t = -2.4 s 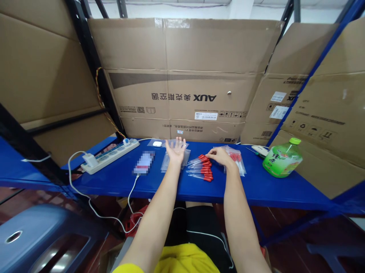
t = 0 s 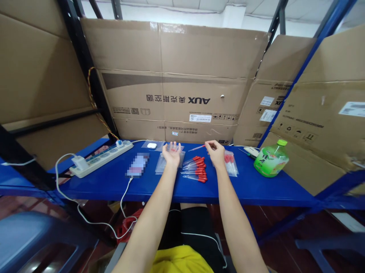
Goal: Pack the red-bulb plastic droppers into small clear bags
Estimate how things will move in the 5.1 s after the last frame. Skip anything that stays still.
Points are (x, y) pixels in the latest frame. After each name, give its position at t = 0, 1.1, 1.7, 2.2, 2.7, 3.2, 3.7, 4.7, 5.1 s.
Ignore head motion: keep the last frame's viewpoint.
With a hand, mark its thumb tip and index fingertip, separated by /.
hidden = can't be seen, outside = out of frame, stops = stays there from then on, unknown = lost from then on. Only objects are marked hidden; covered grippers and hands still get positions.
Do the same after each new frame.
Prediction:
small clear zip bag: (171, 149) hidden (174, 150) (174, 150) (177, 150) (177, 150) (174, 151) (179, 148) (180, 147)
red-bulb plastic dropper: (198, 148) (183, 152) hidden hidden hidden hidden hidden hidden hidden
red-bulb plastic dropper: hidden hidden (194, 159) (192, 148) (183, 152) hidden hidden hidden hidden
red-bulb plastic dropper: hidden hidden hidden hidden hidden hidden (192, 162) (185, 150) (185, 150)
right hand: (205, 144)/(204, 145) (188, 152)/(187, 153) (203, 154)/(201, 154) (196, 146)/(198, 146) (185, 153)/(184, 154) (195, 150)/(194, 152) (198, 162)/(199, 161) (191, 151)/(192, 153) (191, 152)/(191, 147)

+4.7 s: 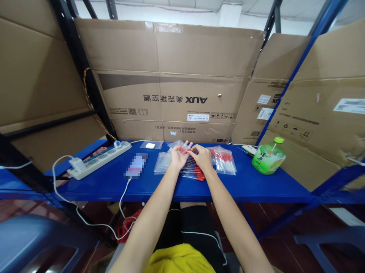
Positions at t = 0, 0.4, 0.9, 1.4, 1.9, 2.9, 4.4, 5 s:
small clear zip bag: (177, 147) (178, 147) (179, 149) (179, 151) (175, 152) (173, 147) (182, 146) (186, 146)
red-bulb plastic dropper: hidden hidden hidden hidden (190, 163) (185, 152) (185, 149) hidden
left hand: (182, 146)/(186, 141) (182, 147)/(188, 141) (183, 148)/(188, 142) (183, 147)/(184, 145) (178, 144)/(178, 146) (175, 142)/(176, 140) (186, 146)/(188, 144) (186, 145)/(189, 145)
right hand: (189, 151)/(190, 152) (190, 152)/(190, 147) (189, 152)/(191, 154) (192, 153)/(193, 151) (196, 163)/(198, 163) (192, 154)/(190, 155) (184, 152)/(187, 145) (187, 154)/(186, 150)

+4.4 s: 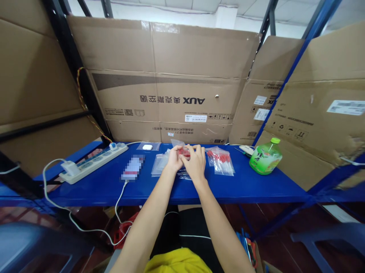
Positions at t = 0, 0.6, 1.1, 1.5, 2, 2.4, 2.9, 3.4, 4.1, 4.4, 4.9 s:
small clear zip bag: (180, 148) (184, 148) (186, 147) (186, 147) (189, 147) (184, 153) stops
left hand: (184, 147)/(186, 146) (184, 146)/(187, 146) (184, 145)/(187, 145) (181, 140)/(187, 143) (189, 135)/(188, 137) (187, 141)/(187, 141) (189, 143)/(188, 146) stops
right hand: (182, 154)/(185, 147) (185, 156)/(184, 152) (185, 153)/(184, 150) (194, 143)/(192, 145) (196, 137)/(196, 142) (190, 144)/(190, 145) stops

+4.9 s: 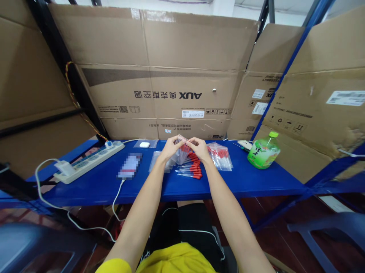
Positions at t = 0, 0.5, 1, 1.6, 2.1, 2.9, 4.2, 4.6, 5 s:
small clear zip bag: (182, 152) (182, 149) (192, 148) (211, 154) (219, 157) stops
small clear zip bag: hidden hidden (161, 160) (172, 154) (180, 149) (176, 136) (190, 140) (181, 141) (173, 140)
left hand: (186, 140)/(185, 142) (182, 136)/(182, 139) (176, 132)/(181, 137) (168, 147)/(167, 147) (178, 137)/(178, 138) (184, 140)/(184, 143) (188, 149)/(185, 151) (179, 136)/(185, 139) (171, 136)/(177, 136)
right hand: (186, 143)/(187, 144) (189, 140)/(189, 142) (201, 135)/(201, 140) (215, 144)/(218, 143) (185, 138)/(183, 133) (185, 143)/(184, 143) (198, 146)/(198, 143) (190, 148)/(186, 144) (184, 152)/(179, 146)

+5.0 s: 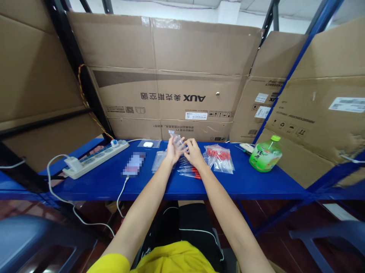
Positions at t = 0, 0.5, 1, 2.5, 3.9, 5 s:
small clear zip bag: (176, 140) (170, 144) (170, 145) (171, 147) (177, 147) (173, 148)
red-bulb plastic dropper: hidden (189, 168) (189, 168) (183, 150) hidden hidden
left hand: (175, 136)/(180, 137) (169, 137)/(170, 137) (168, 138)/(170, 139) (175, 141)/(175, 140) (180, 141)/(183, 140) (176, 140)/(181, 141)
right hand: (187, 153)/(182, 147) (196, 155)/(196, 157) (199, 166)/(198, 165) (189, 154)/(187, 152) (190, 156)/(189, 156) (197, 169)/(197, 168)

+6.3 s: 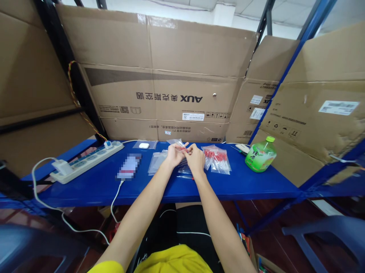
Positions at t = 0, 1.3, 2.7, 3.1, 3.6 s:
red-bulb plastic dropper: (190, 179) (190, 179) (191, 182) (190, 159) (183, 152)
left hand: (181, 147)/(186, 141) (176, 143)/(178, 140) (176, 146)/(178, 141) (179, 145)/(181, 141) (184, 149)/(187, 143)
right hand: (185, 152)/(187, 151) (196, 162)/(195, 162) (197, 182)/(196, 185) (195, 165)/(195, 166) (186, 156)/(185, 153)

